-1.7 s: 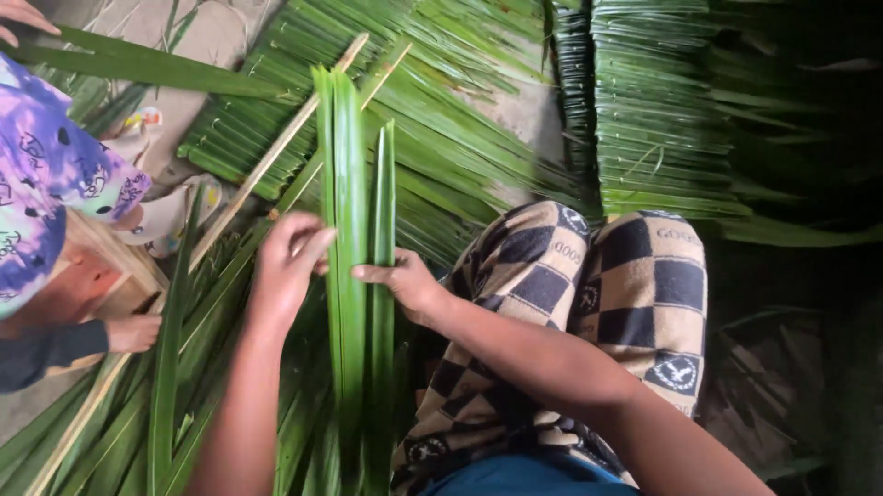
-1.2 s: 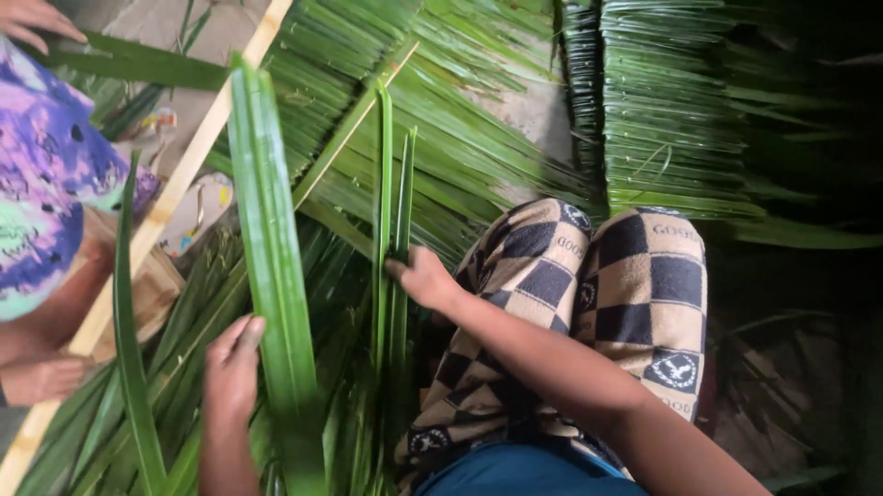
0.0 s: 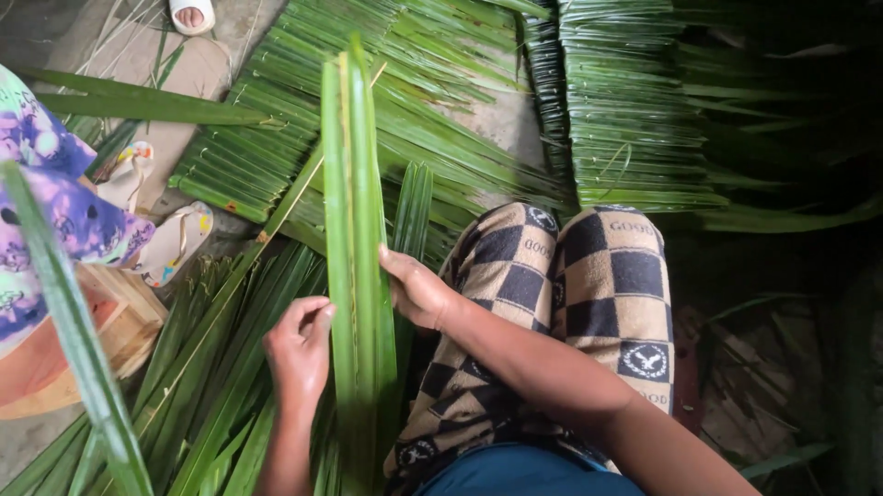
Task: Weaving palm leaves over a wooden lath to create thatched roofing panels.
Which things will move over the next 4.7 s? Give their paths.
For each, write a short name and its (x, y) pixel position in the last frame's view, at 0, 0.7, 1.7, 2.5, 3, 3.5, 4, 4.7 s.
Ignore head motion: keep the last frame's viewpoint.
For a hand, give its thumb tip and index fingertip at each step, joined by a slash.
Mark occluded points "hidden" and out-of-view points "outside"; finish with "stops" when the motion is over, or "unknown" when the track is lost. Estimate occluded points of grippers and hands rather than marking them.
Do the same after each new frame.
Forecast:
long green palm leaf with yellowish cut end: (370, 262) (347, 267) (519, 266) (582, 102) (640, 114) (674, 138) (695, 138) (661, 133)
broad green palm leaf: (341, 276) (373, 305) (258, 279) hidden hidden hidden hidden hidden
left hand: (331, 313)/(326, 304) (371, 339)/(360, 295) (236, 325)/(238, 317) (518, 191)/(539, 163) (545, 184)/(571, 185) (720, 77)/(718, 77) (744, 83)/(739, 110) (681, 105)/(682, 111)
right hand: (379, 255)/(357, 268) (360, 297)/(359, 296) (615, 140)/(598, 139) (616, 82)/(630, 67) (677, 86)/(688, 88) (707, 104)/(704, 104) (755, 100)/(761, 84) (776, 73)/(768, 92)

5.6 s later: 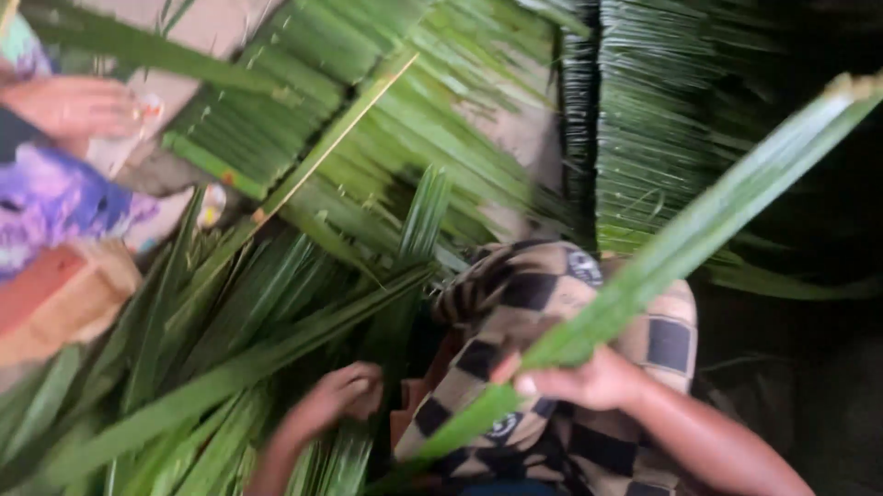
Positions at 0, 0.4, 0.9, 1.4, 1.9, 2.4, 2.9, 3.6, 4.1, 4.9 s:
long green palm leaf with yellowish cut end: (621, 296) (575, 339) (550, 360) (554, 356) (533, 361) (525, 374) (498, 315) (381, 322) (434, 301) (780, 154)
dark green ribbed palm leaf: (393, 317) (393, 317) (275, 327) (302, 356) (302, 356) (302, 356) (302, 356) (302, 356) (302, 356) hidden
wide glossy green palm leaf: hidden hidden hidden hidden hidden hidden (244, 376) (255, 341) (133, 245) (796, 105)
left hand: (364, 387)/(377, 376) (334, 414)/(325, 366) (263, 400)/(234, 352) (323, 400)/(321, 391) (202, 368)/(224, 356) (347, 410)/(333, 388) (242, 363)/(229, 360) (250, 334)/(239, 329) (95, 263)/(80, 250) (852, 41)/(836, 43)
right hand: (523, 383)/(503, 371) (516, 390)/(502, 375) (514, 389)/(502, 370) (524, 384)/(510, 367) (533, 370)/(516, 352) (523, 380)/(509, 364) (450, 355)/(445, 337) (355, 348)/(360, 329) (415, 303)/(419, 296) (765, 148)/(745, 158)

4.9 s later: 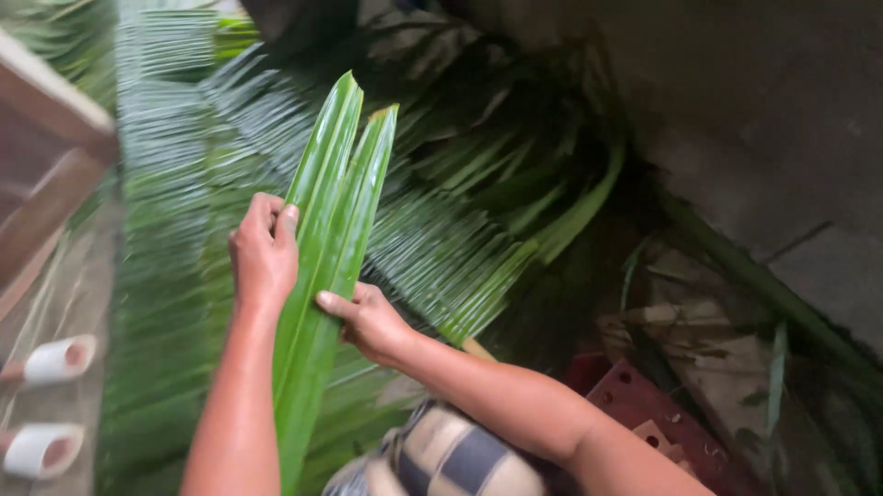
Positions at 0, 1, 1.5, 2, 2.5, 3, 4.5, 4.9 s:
long green palm leaf with yellowish cut end: (335, 282) (485, 271) (511, 325) (501, 324) (493, 323) (493, 324) (492, 333) (493, 333)
wide glossy green palm leaf: (306, 262) (471, 263) (499, 317) (489, 316) (481, 316) (481, 317) (481, 327) (482, 326)
left hand: (291, 214)/(289, 219) (454, 281)/(455, 278) (471, 351)/(467, 350) (459, 344)/(451, 347) (460, 341)/(453, 342) (463, 344)/(458, 347) stops
right hand: (314, 299)/(319, 306) (484, 276)/(481, 276) (515, 320)/(512, 319) (511, 306)/(509, 307) (501, 312)/(499, 312) (499, 316)/(499, 309) (490, 327)/(500, 312) (492, 325)/(502, 314)

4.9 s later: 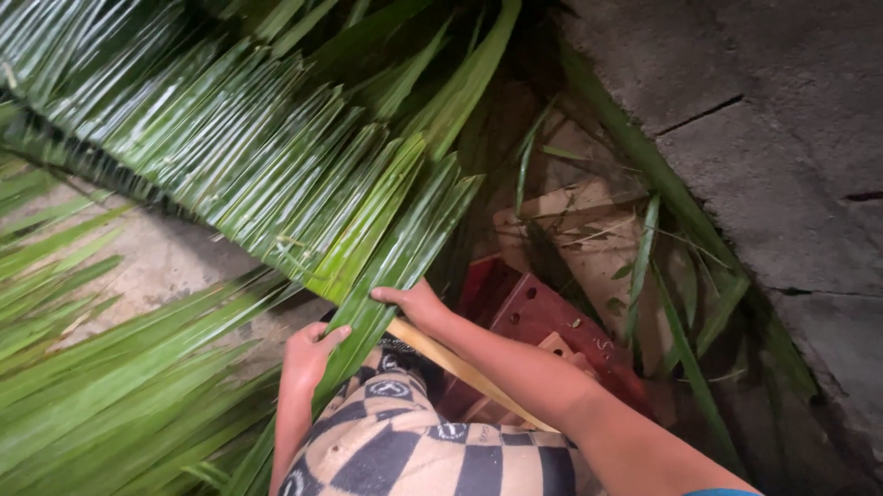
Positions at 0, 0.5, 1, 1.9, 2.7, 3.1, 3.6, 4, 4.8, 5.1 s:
long green palm leaf with yellowish cut end: (378, 303) (379, 300) (375, 299) (419, 268) (435, 265) (424, 266) (423, 259) (411, 251) (433, 265) (414, 256)
wide glossy green palm leaf: (362, 299) (363, 295) (358, 296) (392, 243) (408, 240) (398, 242) (399, 244) (394, 242) (420, 261) (401, 251)
left hand: (347, 333)/(339, 338) (350, 334)/(338, 338) (361, 328)/(334, 339) (377, 299)/(367, 300) (376, 301)/(365, 297) (376, 300)/(367, 294) (357, 305)/(363, 304) (359, 296)/(360, 293) (346, 313)/(357, 310) (346, 315)/(362, 315)
right hand: (374, 297)/(383, 271) (376, 297)/(384, 274) (378, 289)/(383, 273) (441, 277)/(413, 299) (516, 253)/(527, 210) (400, 276)/(409, 280) (388, 265)/(406, 268) (377, 257)/(396, 259) (396, 279)/(415, 279) (385, 262)/(404, 263)

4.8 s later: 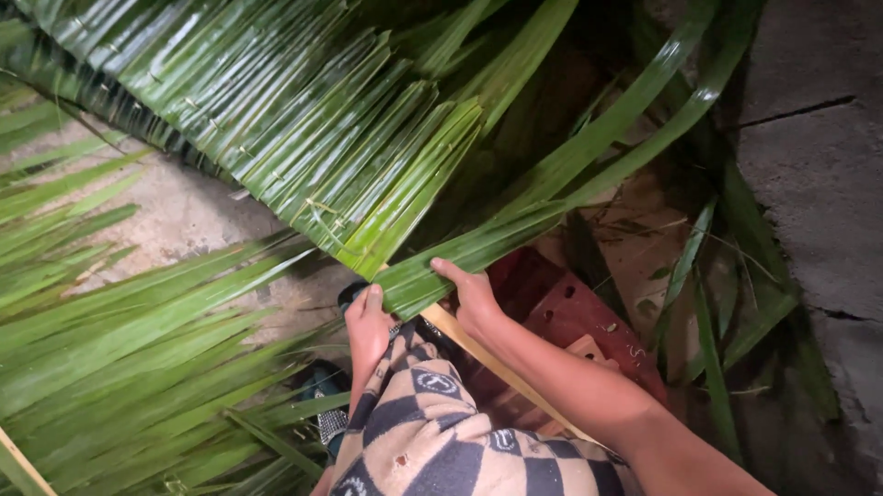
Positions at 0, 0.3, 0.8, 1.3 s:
long green palm leaf with yellowish cut end: (476, 252) (457, 238) (436, 229) (421, 225)
wide glossy green palm leaf: (462, 245) (443, 230) (422, 220) (404, 220)
left hand: (375, 289)/(386, 286) (374, 291)/(391, 292) (367, 286)/(386, 297) (323, 248)/(327, 253)
right hand: (434, 262)/(452, 262) (425, 241)/(444, 244) (409, 228)/(429, 226) (395, 229)/(407, 230)

